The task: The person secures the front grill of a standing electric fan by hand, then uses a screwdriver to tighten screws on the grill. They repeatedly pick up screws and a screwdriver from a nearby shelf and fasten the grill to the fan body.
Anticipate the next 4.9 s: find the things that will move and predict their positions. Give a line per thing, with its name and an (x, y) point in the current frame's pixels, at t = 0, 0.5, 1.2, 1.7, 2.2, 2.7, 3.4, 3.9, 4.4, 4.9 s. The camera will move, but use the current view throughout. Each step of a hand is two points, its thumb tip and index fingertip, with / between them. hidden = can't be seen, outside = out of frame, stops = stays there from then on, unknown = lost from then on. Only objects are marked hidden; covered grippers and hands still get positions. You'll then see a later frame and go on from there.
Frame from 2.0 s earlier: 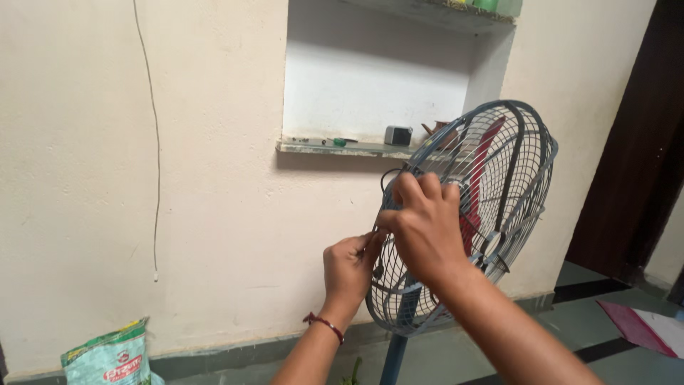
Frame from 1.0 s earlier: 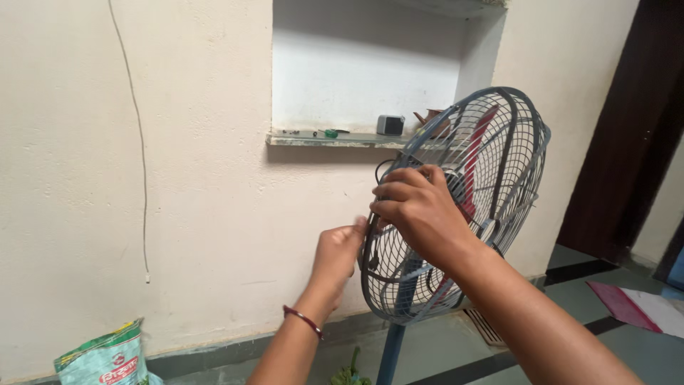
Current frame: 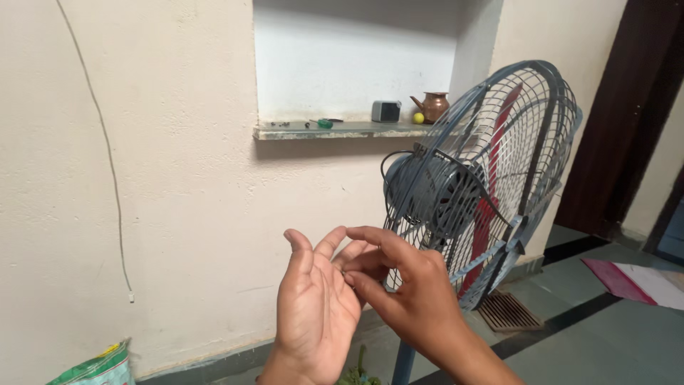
small metal nut: (345, 274) (367, 274) (385, 234) (392, 225) (391, 230) (388, 232) (398, 229) (394, 236) (398, 231) (400, 229)
left hand: (285, 232)/(348, 229) (360, 283)/(365, 264) (380, 240)/(384, 229) (387, 233)/(392, 221) (386, 237)/(391, 224) (385, 237)/(389, 223) (388, 240)/(391, 225) (387, 241)/(388, 229) (390, 232)/(392, 239) (395, 224)/(392, 245)
right hand: (351, 280)/(353, 233) (381, 271)/(392, 265) (394, 252)/(416, 253) (414, 260)/(444, 254) (415, 261)/(433, 256) (402, 257)/(416, 253) (388, 245)/(402, 237) (388, 247)/(399, 241) (389, 253)/(402, 243) (384, 251)/(398, 247)

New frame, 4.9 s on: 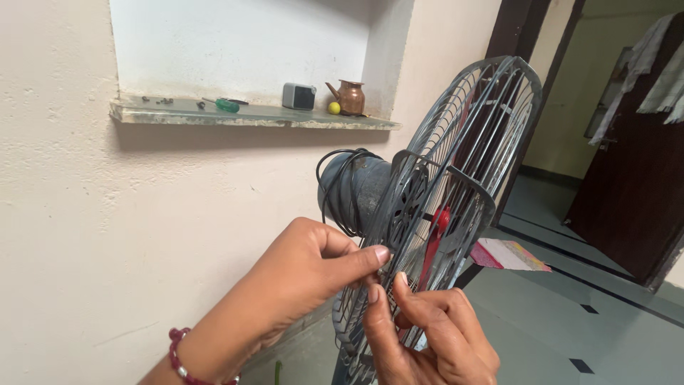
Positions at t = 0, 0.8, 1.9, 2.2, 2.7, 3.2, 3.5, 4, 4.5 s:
left hand: (383, 253)/(374, 280) (365, 233)/(379, 270) (378, 371)/(369, 265) (360, 371)/(366, 275) (384, 379)/(376, 271) (379, 252)/(364, 260) (383, 264)/(383, 272) (372, 254)/(365, 264) (379, 262)/(379, 263)
right hand: (370, 292)/(394, 288) (368, 291)/(392, 284) (369, 290)/(396, 278) (368, 295)/(395, 276) (368, 296)/(396, 274) (369, 296)/(401, 278) (371, 300)/(403, 275) (369, 297)/(404, 269) (375, 297)/(405, 268)

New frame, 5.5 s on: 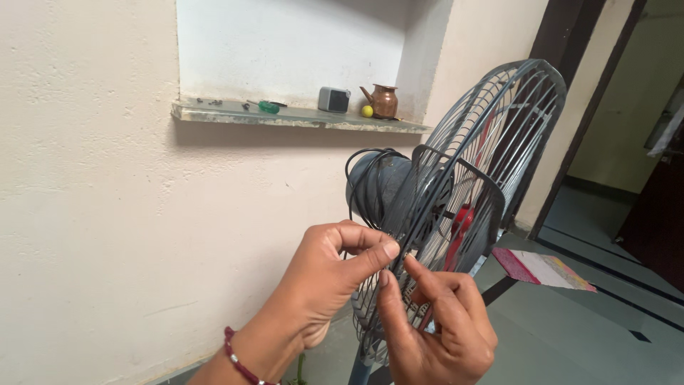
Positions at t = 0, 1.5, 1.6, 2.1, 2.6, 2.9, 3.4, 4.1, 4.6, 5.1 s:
left hand: (394, 249)/(394, 253) (395, 256)/(394, 240) (393, 253)/(396, 238) (378, 286)/(366, 278) (418, 267)/(397, 257) (415, 41)/outside unknown
right hand: (383, 278)/(413, 256) (385, 281)/(413, 257) (397, 289)/(424, 265) (524, 307)/(533, 288) (462, 267)/(471, 244) (491, 143)/(482, 83) outside outside (240, 109)/(239, 110) (227, 130)/(220, 131)

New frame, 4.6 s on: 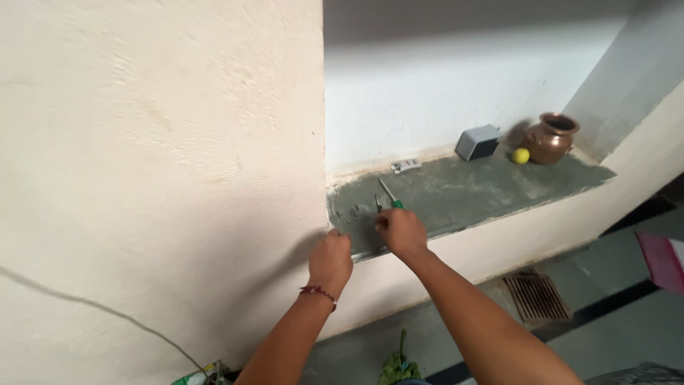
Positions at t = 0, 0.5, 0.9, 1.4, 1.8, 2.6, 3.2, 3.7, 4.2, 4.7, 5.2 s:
small metal screw: hidden hidden hidden (391, 204) (475, 250) outside outside outside outside outside outside
small metal nut: hidden hidden hidden hidden (404, 256) outside outside outside outside outside outside
left hand: (337, 251)/(344, 249) (352, 232)/(353, 230) (350, 231)/(351, 229) (363, 213)/(359, 213) (406, 253)/(397, 243) outside outside outside outside outside outside
right hand: (380, 227)/(379, 222) (363, 220)/(356, 217) (364, 222)/(359, 222) (398, 204)/(394, 202) (487, 248)/(485, 241) outside outside outside outside outside outside

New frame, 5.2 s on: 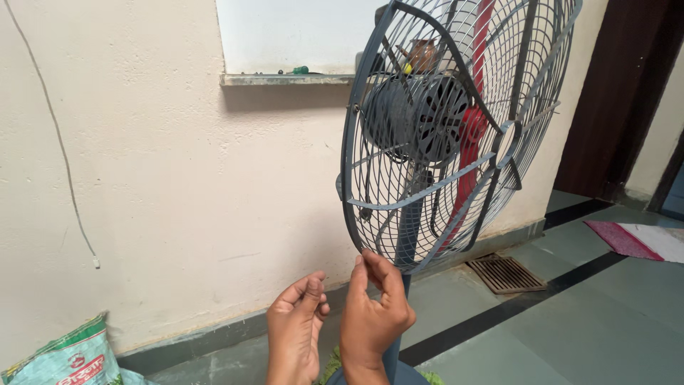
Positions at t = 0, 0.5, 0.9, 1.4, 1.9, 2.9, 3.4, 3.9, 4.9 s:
small metal nut: (320, 276) (327, 265) (334, 261) (344, 255) (355, 248) (364, 254) (363, 254) (363, 258) (369, 261)
left hand: (315, 280)/(323, 278) (325, 269)/(328, 264) (341, 249)/(343, 240) (348, 239)/(344, 230) (350, 251)/(355, 243) (359, 256)/(364, 249) (358, 259)/(363, 249) (353, 250)/(356, 241) (361, 257)/(366, 263)
right hand: (362, 262)/(368, 255) (357, 263)/(367, 254) (358, 257)/(368, 251) (366, 253)/(378, 253) (356, 264)/(369, 264) (361, 267)/(374, 277) (361, 269)/(375, 280) (359, 268)/(372, 282) (364, 270)/(379, 284)

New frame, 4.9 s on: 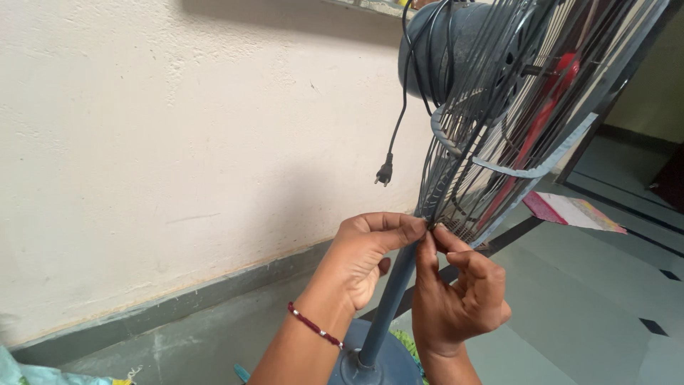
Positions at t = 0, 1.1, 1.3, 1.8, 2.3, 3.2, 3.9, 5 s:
left hand: (419, 220)/(417, 227) (413, 217)/(401, 205) (416, 223)/(398, 209) (417, 222)/(402, 212) (417, 217)/(411, 216) (404, 201)/(407, 224) (420, 220)/(421, 228) (408, 220)/(415, 222)

